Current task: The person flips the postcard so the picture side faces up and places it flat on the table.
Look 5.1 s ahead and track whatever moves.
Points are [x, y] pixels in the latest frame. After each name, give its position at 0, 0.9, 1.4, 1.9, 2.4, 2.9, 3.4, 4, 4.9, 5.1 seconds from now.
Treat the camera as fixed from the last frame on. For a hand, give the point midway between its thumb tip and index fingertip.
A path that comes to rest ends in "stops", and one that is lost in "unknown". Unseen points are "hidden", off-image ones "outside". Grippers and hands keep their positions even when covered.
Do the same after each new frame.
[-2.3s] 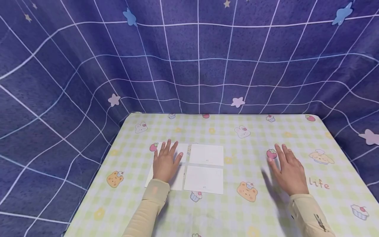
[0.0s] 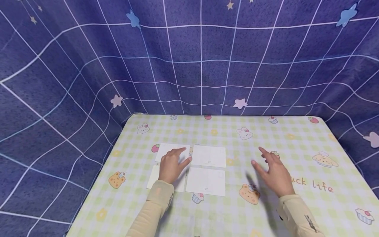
left hand: [184, 153] [188, 159] [189, 164] [190, 169] [190, 173] [190, 175] [190, 177] [190, 178] [190, 175] [190, 173]
right hand: [252, 154] [238, 159] [231, 163] [226, 168] [222, 172] [220, 175] [219, 177] [218, 179] [219, 184] [219, 184]

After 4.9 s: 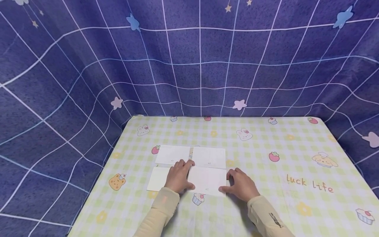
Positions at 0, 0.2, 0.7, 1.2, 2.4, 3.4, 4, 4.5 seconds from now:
green and white postcard: [207, 180] [207, 179] [207, 178] [208, 179] [212, 174] [223, 170] [228, 169] [230, 169]
left hand: [190, 176] [190, 175] [188, 174] [187, 177] [191, 177] [200, 172] [205, 171] [207, 170]
right hand: [219, 185] [219, 185] [220, 184] [220, 183] [227, 177] [238, 172] [242, 172] [245, 171]

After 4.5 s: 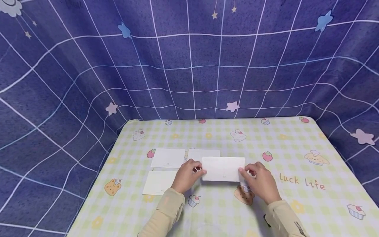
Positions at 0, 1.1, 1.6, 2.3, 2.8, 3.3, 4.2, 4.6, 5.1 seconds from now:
green and white postcard: [223, 169] [226, 171] [226, 170] [226, 170] [226, 173] [227, 174] [238, 177] [245, 178] [253, 180]
left hand: [201, 172] [202, 169] [200, 169] [204, 172] [204, 173] [205, 175] [216, 178] [222, 180] [228, 183]
right hand: [238, 171] [239, 171] [239, 170] [238, 170] [238, 174] [240, 175] [251, 176] [258, 179] [266, 180]

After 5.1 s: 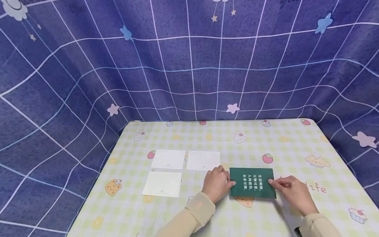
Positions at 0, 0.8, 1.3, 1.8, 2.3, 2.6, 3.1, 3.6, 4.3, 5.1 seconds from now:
green and white postcard: [252, 182] [260, 186] [261, 188] [260, 188] stops
left hand: [227, 184] [235, 185] [236, 186] [236, 186] [234, 186] [232, 187] [224, 183] [215, 175] [200, 166] [190, 164]
right hand: [266, 182] [274, 185] [274, 187] [274, 189] [274, 189] [274, 187] [273, 182] [264, 175] [248, 169] [232, 169]

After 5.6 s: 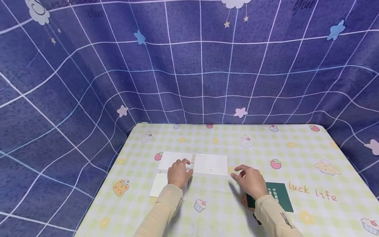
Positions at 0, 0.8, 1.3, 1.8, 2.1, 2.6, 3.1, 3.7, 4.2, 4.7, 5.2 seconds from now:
left hand: [187, 167] [172, 169] [163, 172] [158, 176] [156, 177] [156, 180] [157, 180] [153, 182] [153, 181] [152, 183] [152, 184]
right hand: [229, 173] [211, 176] [199, 179] [188, 181] [185, 182] [182, 182] [182, 182] [181, 183] [183, 185] [181, 188] [181, 188]

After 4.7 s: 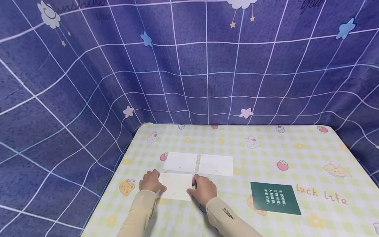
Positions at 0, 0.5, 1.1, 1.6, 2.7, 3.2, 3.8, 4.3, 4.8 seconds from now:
cream white postcard: [175, 186] [175, 186] [176, 183] [183, 180] [205, 175] [214, 174] [223, 176] [230, 178] [233, 176]
left hand: [158, 183] [157, 184] [157, 182] [164, 178] [184, 171] [192, 171] [200, 172] [206, 173] [210, 173]
right hand: [186, 189] [187, 189] [188, 185] [196, 180] [219, 176] [228, 175] [238, 177] [245, 178] [253, 177]

